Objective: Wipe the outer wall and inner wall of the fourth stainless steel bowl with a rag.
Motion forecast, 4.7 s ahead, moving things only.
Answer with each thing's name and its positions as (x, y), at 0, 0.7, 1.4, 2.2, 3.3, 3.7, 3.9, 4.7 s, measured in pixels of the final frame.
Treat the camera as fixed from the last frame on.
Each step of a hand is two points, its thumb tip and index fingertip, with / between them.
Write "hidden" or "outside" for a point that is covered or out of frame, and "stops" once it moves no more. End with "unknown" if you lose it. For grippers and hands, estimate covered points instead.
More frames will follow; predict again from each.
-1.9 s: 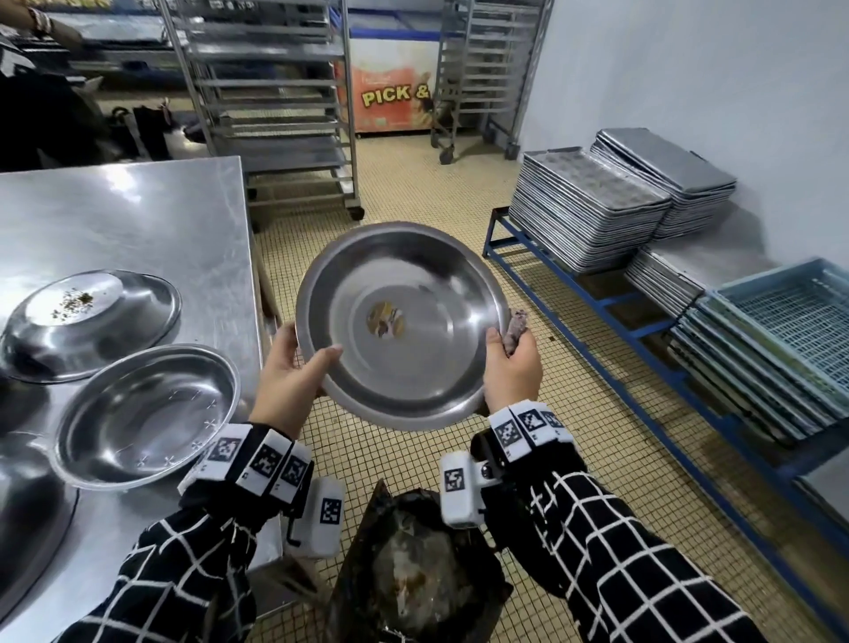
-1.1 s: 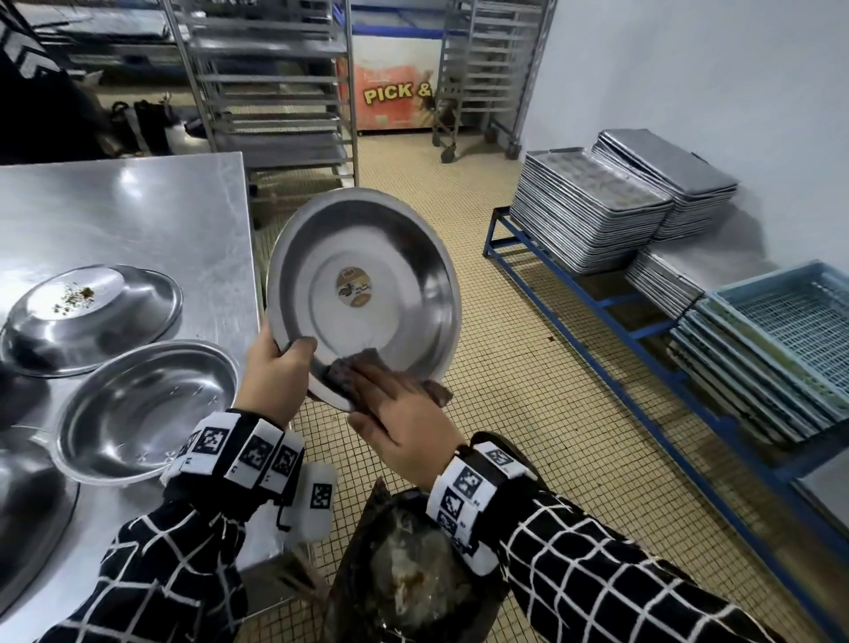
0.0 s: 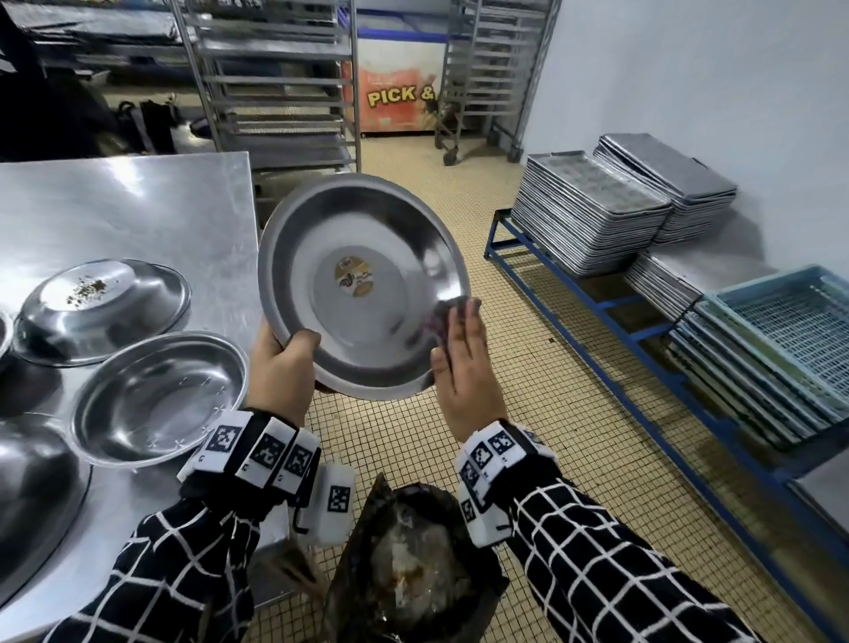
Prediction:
wide stainless steel bowl with a sticker inside: (363, 286) (409, 316) (378, 319) (352, 280) (404, 318) (417, 345) (427, 328) (434, 328)
grayish-pink rag: (448, 322) (510, 346) (383, 365) (377, 367) (488, 331) (506, 330) (519, 329) (530, 329)
left hand: (315, 331)/(317, 317) (372, 361)/(331, 322) (327, 334)/(328, 331) (316, 331)/(310, 301) (352, 352)/(347, 343) (354, 330)/(374, 340) (351, 336)/(364, 337) (355, 327)/(373, 333)
right hand: (433, 347)/(453, 304) (486, 338)/(488, 340) (378, 377)/(372, 366) (380, 394)/(379, 356) (506, 302)/(501, 317) (513, 290)/(515, 310) (538, 293)/(534, 308) (553, 286)/(554, 295)

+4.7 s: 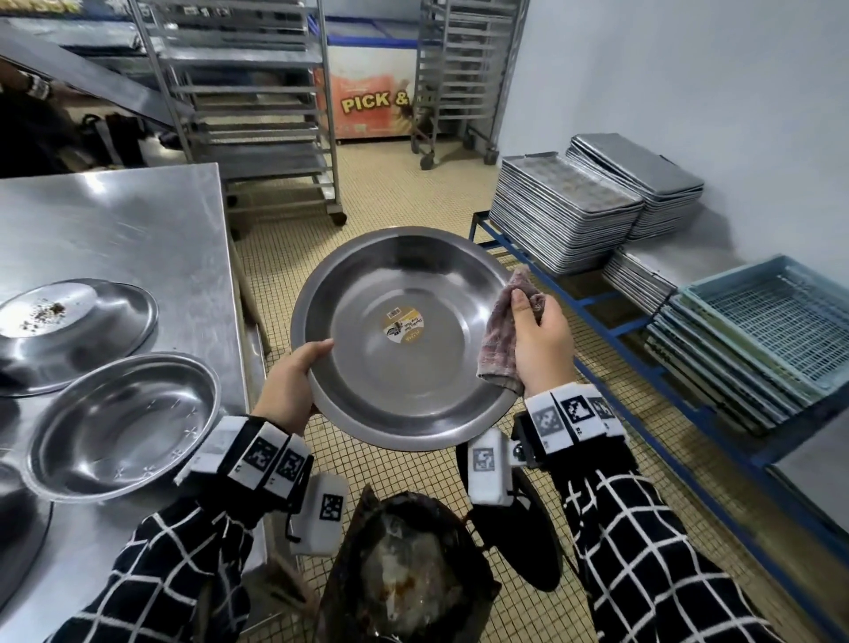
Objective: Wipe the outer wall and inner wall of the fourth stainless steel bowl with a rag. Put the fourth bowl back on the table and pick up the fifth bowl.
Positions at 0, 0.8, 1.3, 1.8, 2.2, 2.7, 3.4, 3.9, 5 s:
wide stainless steel bowl with a sticker inside: (407, 338) (406, 338) (411, 309) (404, 302) (394, 314) (382, 308) (146, 325) outside outside
grayish-pink rag: (504, 334) (507, 347) (500, 337) (477, 352) (492, 337) (464, 343) (246, 352) (0, 381) outside
left hand: (326, 342)/(345, 347) (331, 326)/(360, 338) (339, 321)/(377, 355) (369, 341)/(389, 359) (310, 307)/(346, 317) (303, 323)/(323, 335) outside outside outside
right hand: (523, 291)/(526, 299) (518, 306)/(517, 313) (515, 299)/(521, 300) (491, 321)/(506, 321) (486, 305)/(492, 305) (477, 317)/(491, 307) (235, 320)/(251, 310) outside outside

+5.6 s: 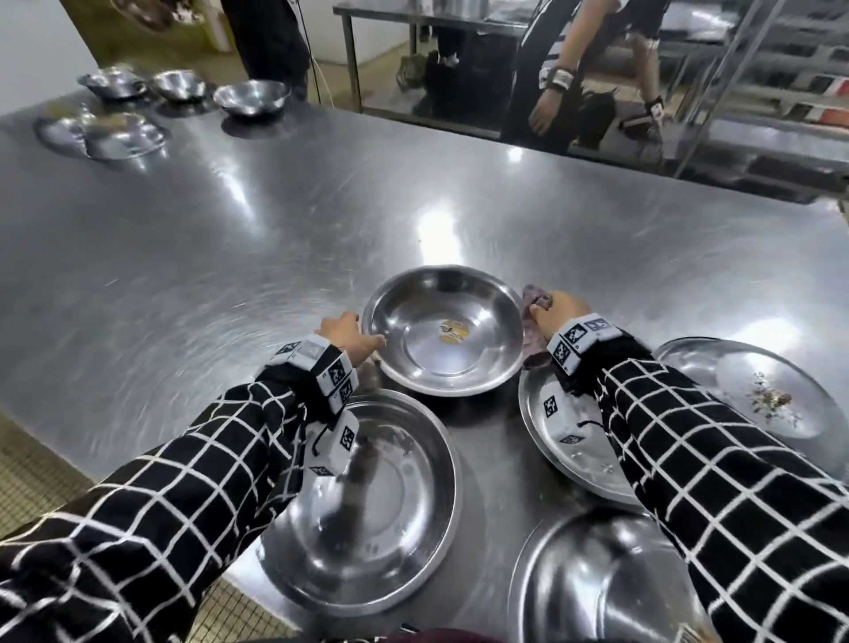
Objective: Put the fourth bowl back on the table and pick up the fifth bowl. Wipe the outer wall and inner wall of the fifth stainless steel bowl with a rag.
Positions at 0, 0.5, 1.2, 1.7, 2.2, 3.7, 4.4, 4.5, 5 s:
wide stainless steel bowl with a sticker inside: (447, 330) (430, 322) (430, 322) (430, 322) (430, 322) hidden hidden hidden hidden
smaller stainless steel bowl: (756, 402) (756, 402) (793, 424) outside outside outside outside outside outside
grayish-pink rag: (535, 322) (812, 365) outside outside outside hidden outside outside outside
left hand: (389, 338)/(370, 323) (666, 346)/(638, 317) (754, 405)/(715, 379) (829, 419)/(778, 416) outside outside outside outside outside
right hand: (538, 304)/(544, 316) (822, 349)/(820, 337) outside outside outside unknown

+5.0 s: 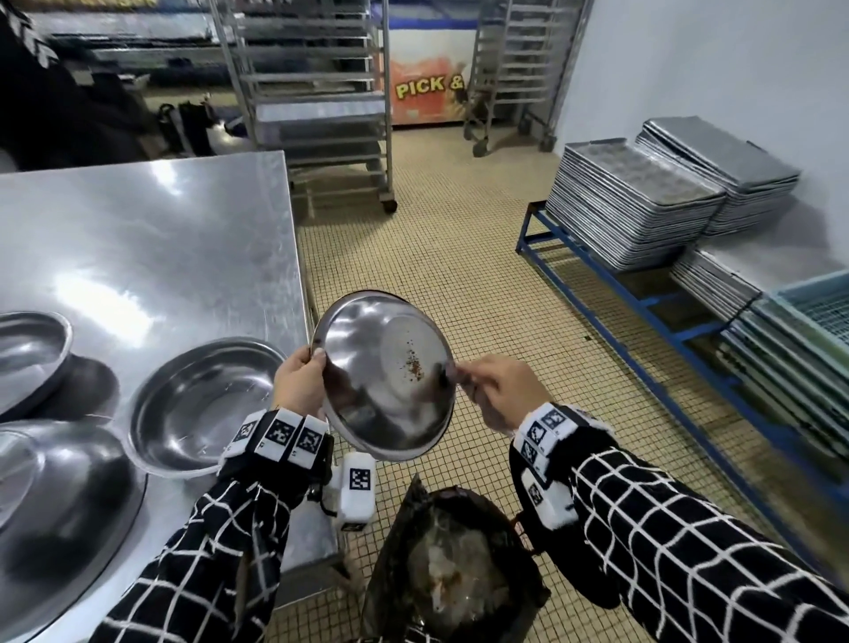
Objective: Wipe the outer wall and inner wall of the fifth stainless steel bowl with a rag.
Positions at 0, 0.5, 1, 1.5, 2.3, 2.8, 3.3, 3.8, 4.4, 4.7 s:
smaller stainless steel bowl: (383, 375) (392, 374) (396, 379) (403, 375) (463, 388) (458, 363) (458, 363) (458, 394) (463, 430) (458, 428)
grayish-pink rag: (464, 382) (428, 370) (453, 343) (501, 421) (491, 303) (443, 330) (470, 372) (521, 383) (486, 372) (492, 361)
left hand: (325, 352)/(335, 351) (337, 342)/(350, 345) (354, 365)/(369, 357) (352, 368)/(366, 360) (409, 355)/(425, 354) (391, 337)/(405, 341) (395, 337)/(407, 346) (399, 357)/(414, 365) (439, 369)/(451, 374) (431, 376)/(447, 377)
right hand: (472, 372)/(460, 354) (449, 383)/(430, 363) (458, 338)/(441, 315) (503, 391)/(488, 378) (505, 334)/(507, 302) (461, 365)/(466, 315) (498, 421)/(484, 366) (523, 366)/(529, 358) (479, 405)/(482, 366) (488, 389)/(488, 358)

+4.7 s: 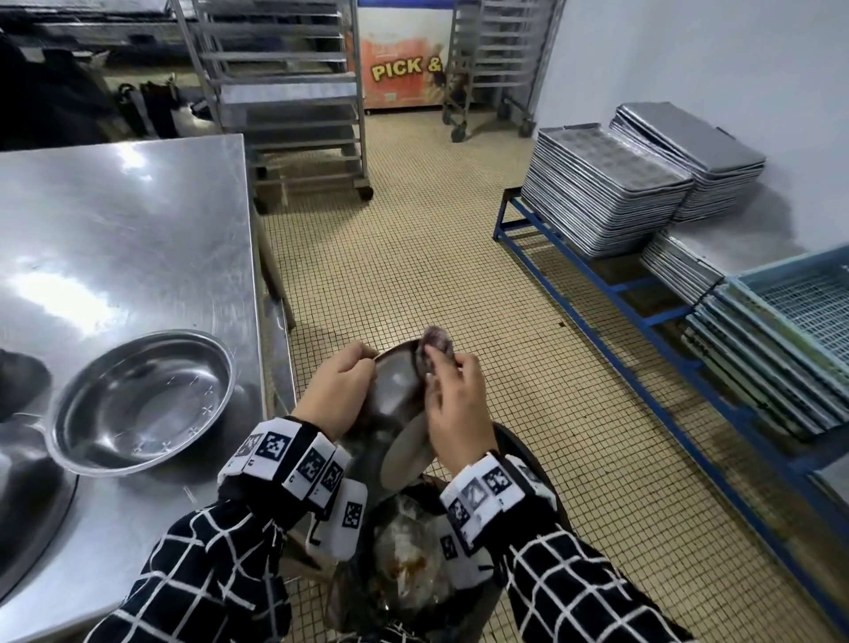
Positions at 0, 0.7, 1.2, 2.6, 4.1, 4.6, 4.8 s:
smaller stainless steel bowl: (395, 419) (395, 394) (405, 398) (393, 394) (416, 425) (404, 414) (404, 402)
grayish-pink rag: (435, 350) (443, 322) (496, 365) (460, 348) (456, 349) (424, 309) (389, 332)
left hand: (369, 367)/(385, 368) (362, 342)/(362, 355) (342, 362)/(348, 375) (328, 342)/(334, 371) (367, 368)/(367, 354) (359, 356)/(371, 367) (356, 341)/(366, 355)
right hand: (430, 378)/(432, 347) (442, 349)/(446, 318) (490, 352)/(481, 362) (466, 346)/(460, 343) (463, 354)/(456, 347) (433, 325)/(431, 301) (400, 357)/(398, 334)

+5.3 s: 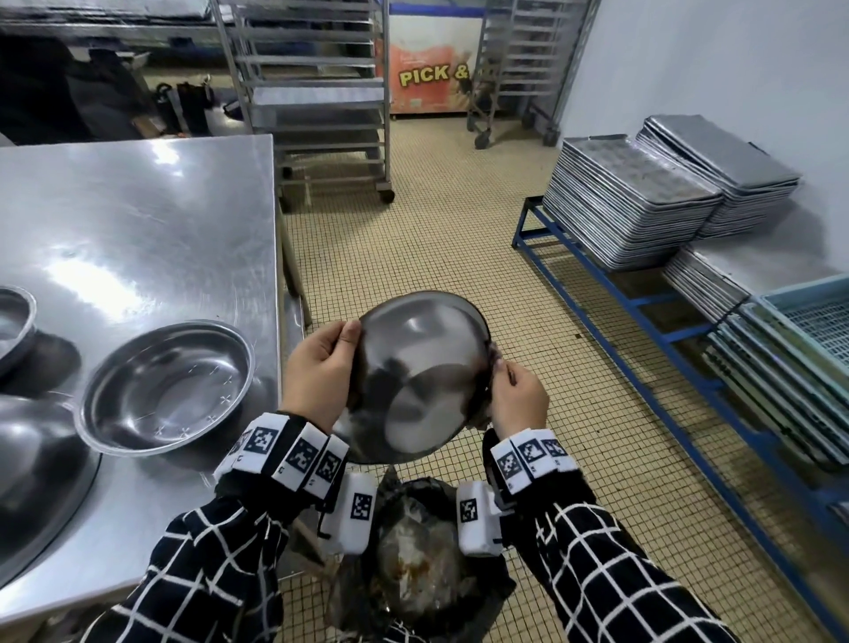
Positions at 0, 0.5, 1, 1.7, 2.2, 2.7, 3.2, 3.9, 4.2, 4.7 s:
smaller stainless steel bowl: (415, 377) (411, 375) (425, 376) (434, 423) (439, 400) (420, 369) (424, 370) (443, 390) (442, 395) (431, 383)
grayish-pink rag: (490, 374) (427, 315) (508, 353) (464, 345) (474, 320) (461, 311) (495, 346) (508, 319) (466, 320) (430, 315)
left hand: (354, 323)/(368, 344) (376, 322)/(380, 346) (358, 326)/(373, 353) (417, 364)/(413, 385) (395, 338)/(403, 360) (372, 315)/(379, 346) (369, 315)/(371, 351) (393, 350)/(398, 333) (410, 349)/(405, 367) (382, 332)/(394, 348)
right hand: (502, 356)/(492, 359) (418, 355)/(436, 306) (514, 350)/(504, 347) (459, 349)/(463, 341) (486, 341)/(486, 323) (468, 333)/(469, 311) (499, 335)/(493, 342) (492, 311)/(496, 324) (456, 319)/(464, 313) (432, 344)/(436, 319)

